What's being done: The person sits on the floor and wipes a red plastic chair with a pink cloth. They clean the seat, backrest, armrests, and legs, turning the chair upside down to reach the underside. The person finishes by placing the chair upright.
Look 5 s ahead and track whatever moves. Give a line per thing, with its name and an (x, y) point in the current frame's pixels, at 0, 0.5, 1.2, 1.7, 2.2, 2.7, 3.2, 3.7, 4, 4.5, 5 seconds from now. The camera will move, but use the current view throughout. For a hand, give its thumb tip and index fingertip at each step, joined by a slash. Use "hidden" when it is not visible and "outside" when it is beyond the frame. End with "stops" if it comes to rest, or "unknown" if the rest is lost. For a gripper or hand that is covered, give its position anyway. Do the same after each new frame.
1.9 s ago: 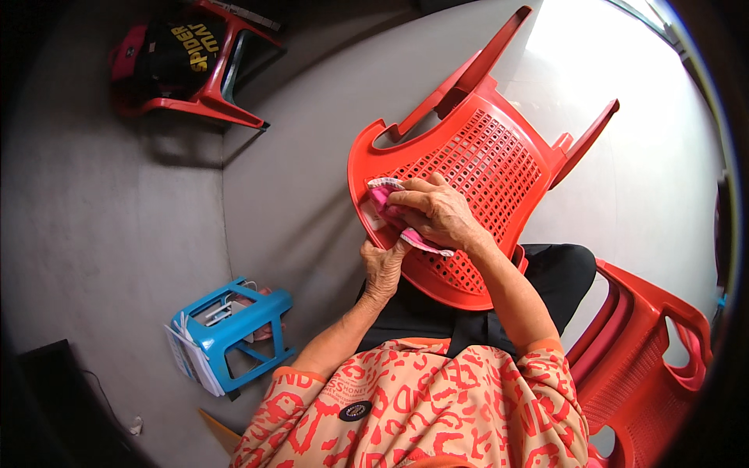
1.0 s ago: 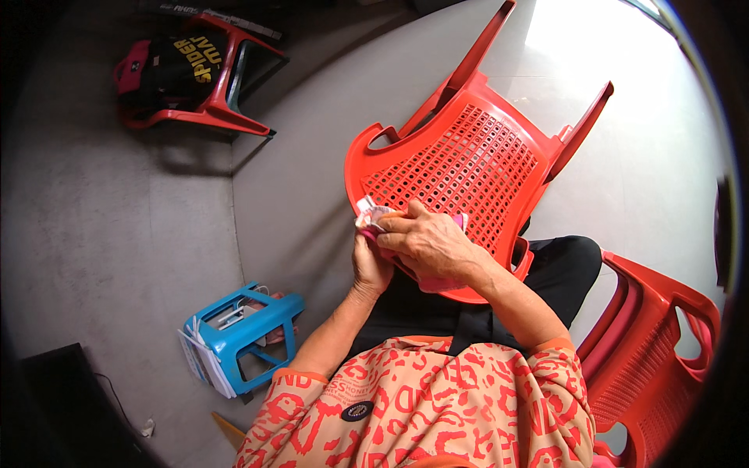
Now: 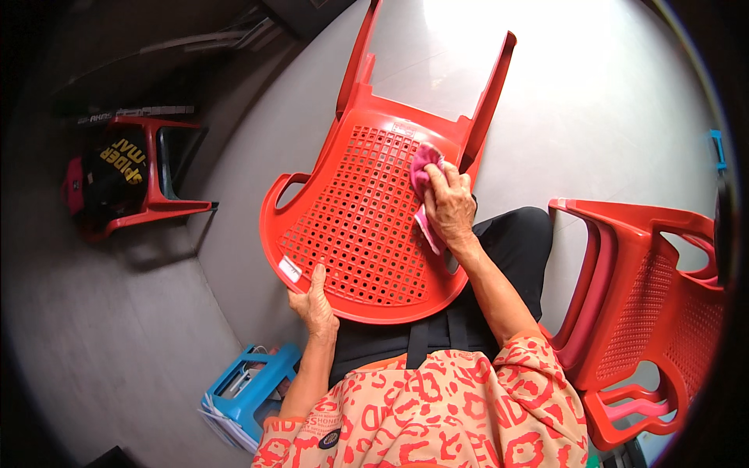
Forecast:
pink cloth: (426, 187) (444, 163) (373, 142) (450, 145) (392, 118) (410, 126) (492, 134) (472, 152) (407, 122) (391, 133) (363, 163)
left hand: (320, 266)/(299, 257) (318, 273)/(298, 264) (323, 278)/(304, 271) (323, 277)/(301, 269) (325, 280)/(304, 273) (324, 280)/(305, 272) (323, 274)/(303, 265) (323, 272)/(304, 264) (326, 273)/(306, 265) (329, 272)/(311, 267) (330, 269)/(315, 265)
right hand: (428, 188)/(428, 169) (446, 156)/(447, 150) (368, 126)/(365, 120) (448, 137)/(443, 134) (385, 110)/(378, 108) (408, 125)/(403, 125) (469, 152)/(463, 145) (463, 152)/(468, 147) (408, 118)/(399, 107) (372, 119)/(374, 118) (346, 173)/(350, 166)

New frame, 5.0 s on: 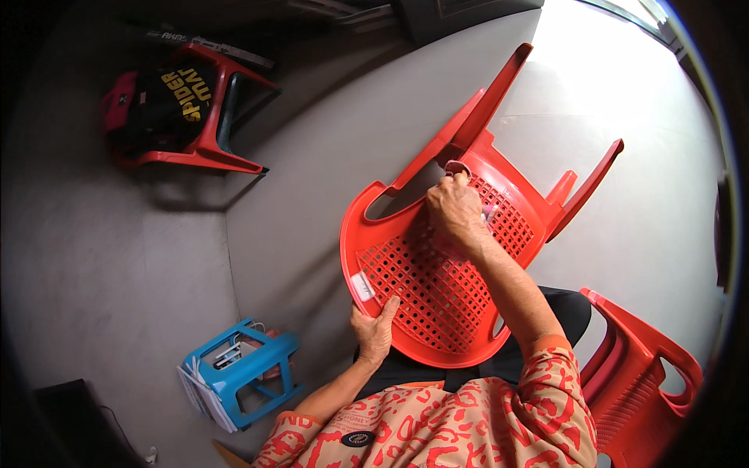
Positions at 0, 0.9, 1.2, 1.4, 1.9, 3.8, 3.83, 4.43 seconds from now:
red plastic chair: (451, 252) (455, 243) (458, 241) (455, 239) (465, 216) (492, 213) (492, 211) (504, 202)
pink cloth: (459, 205) (472, 227) (530, 246) (529, 252) (528, 264) (409, 259) (408, 262) (452, 264)
left hand: (395, 297)/(377, 286) (394, 294)/(375, 279) (374, 288)/(369, 281) (339, 249)/(357, 250) (361, 205)/(380, 180) (374, 263)/(393, 256) (373, 263)/(393, 258) (415, 252)/(415, 228)
right hand: (440, 208)/(445, 202) (469, 246)/(462, 220) (529, 242)/(536, 225) (528, 249)/(533, 236) (528, 259)/(537, 241) (408, 275)/(410, 254) (409, 280)/(410, 259) (435, 249)/(433, 229)

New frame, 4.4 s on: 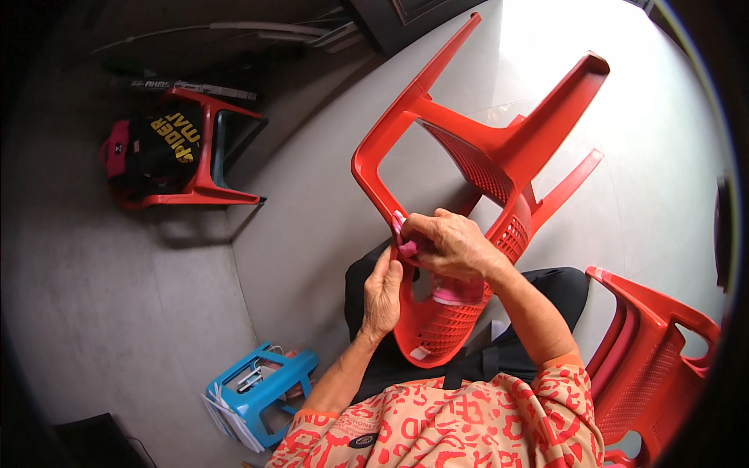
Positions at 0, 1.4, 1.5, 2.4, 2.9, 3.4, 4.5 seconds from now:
red plastic chair: (480, 199) (485, 182) (489, 182) (492, 184) (498, 187) (502, 193) (507, 196)
pink cloth: (435, 267) (419, 214) (412, 202) (429, 166) (438, 218) (419, 180) (446, 228)
left hand: (398, 261)/(398, 237) (429, 272)/(417, 244) (431, 275)/(429, 258) (438, 282)/(430, 255) (443, 287)/(437, 260) (452, 295)/(442, 273) (455, 298)/(437, 258)
right hand: (416, 254)/(412, 236) (401, 198)/(390, 184) (392, 184)/(383, 168) (421, 152)/(414, 135) (408, 203)/(409, 203) (411, 176)/(407, 141) (415, 223)/(404, 214)

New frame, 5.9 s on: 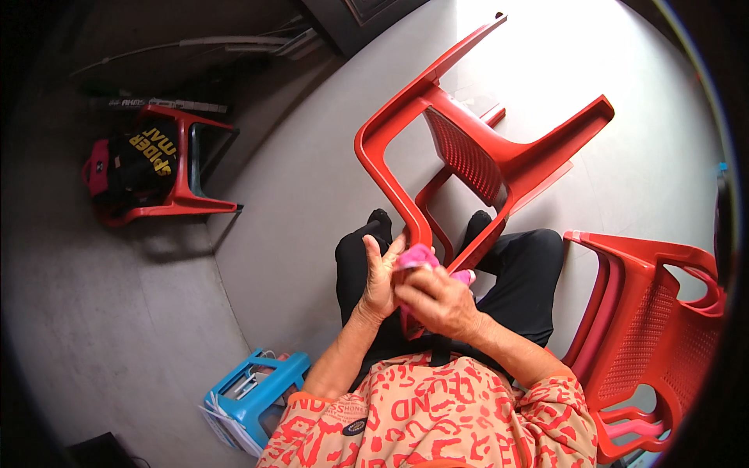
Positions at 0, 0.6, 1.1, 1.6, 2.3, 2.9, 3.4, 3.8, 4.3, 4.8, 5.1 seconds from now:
red plastic chair: (474, 166) (465, 157) (468, 155) (476, 159) (473, 155) (475, 156) (484, 160) (473, 153) (455, 155) stops
pink cloth: (418, 267) (382, 156) (432, 121) (459, 136) (450, 127) (493, 148) (542, 159) (505, 181) (505, 122) (536, 91) (507, 109)
left hand: (360, 236)/(419, 228) (386, 201)/(426, 212) (408, 208)/(418, 219) (403, 202)/(417, 218) (405, 205)/(421, 226) (400, 198)/(417, 223) (440, 259)/(430, 252) (400, 242)/(406, 251) (355, 247)/(363, 257) stops
right hand: (413, 302)/(403, 288) (377, 165)/(371, 147) (430, 101)/(433, 93) (466, 128)/(466, 123) (435, 102)/(435, 92) (489, 156)/(490, 140) (543, 167)/(548, 144) (505, 191)/(509, 170) (507, 127)/(508, 112) (532, 75)/(533, 69) (506, 115)/(509, 108)

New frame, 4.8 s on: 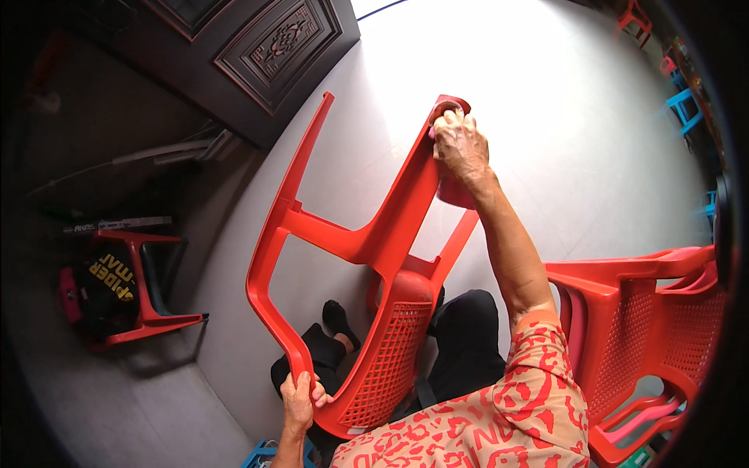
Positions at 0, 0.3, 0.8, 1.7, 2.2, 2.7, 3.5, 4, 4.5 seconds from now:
pink cloth: (448, 158) (418, 195) (427, 190) (439, 181) (456, 165) (451, 195) (378, 253) (422, 220) (416, 235)
left hand: (304, 370)/(313, 376) (304, 370)/(315, 376) (305, 371)/(316, 377) (307, 373)/(317, 378) (309, 373)/(320, 378) (316, 372)/(326, 377) stops
right hand: (440, 142)/(441, 133) (418, 202)/(419, 194) (418, 192)/(418, 183) (427, 169)/(422, 154) (454, 143)/(455, 121) (449, 183)/(452, 174) (374, 268)/(362, 252) (422, 204)/(415, 181) (413, 229)/(406, 211)

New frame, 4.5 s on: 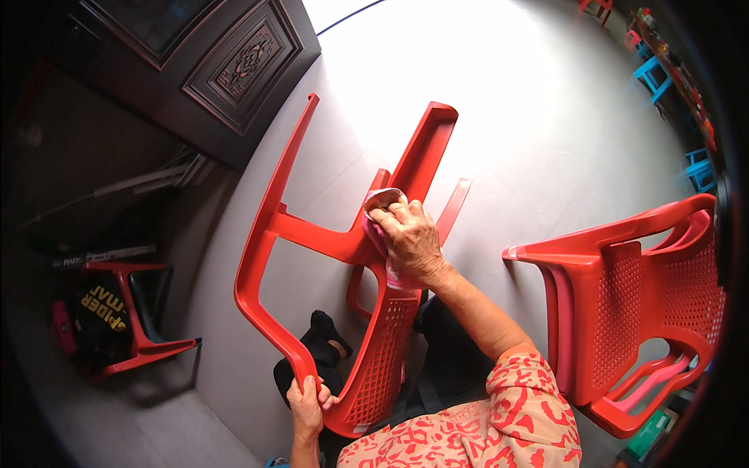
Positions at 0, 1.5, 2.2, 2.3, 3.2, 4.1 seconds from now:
red plastic chair: (357, 252) (357, 257) (344, 263) (343, 259) (362, 277) (378, 288)
pink cloth: (386, 232) (395, 266) (337, 255) (329, 250) (348, 255) (362, 261)
left hand: (307, 375)/(318, 379) (323, 371)/(330, 375) (291, 319)/(295, 316) (302, 323)/(297, 316) (302, 313)/(307, 309) (337, 341)/(333, 327)
right hand: (383, 226)/(374, 209) (387, 258)/(391, 248) (324, 251)/(313, 239) (312, 247)/(306, 241) (342, 227)/(338, 210) (362, 232)/(367, 225)

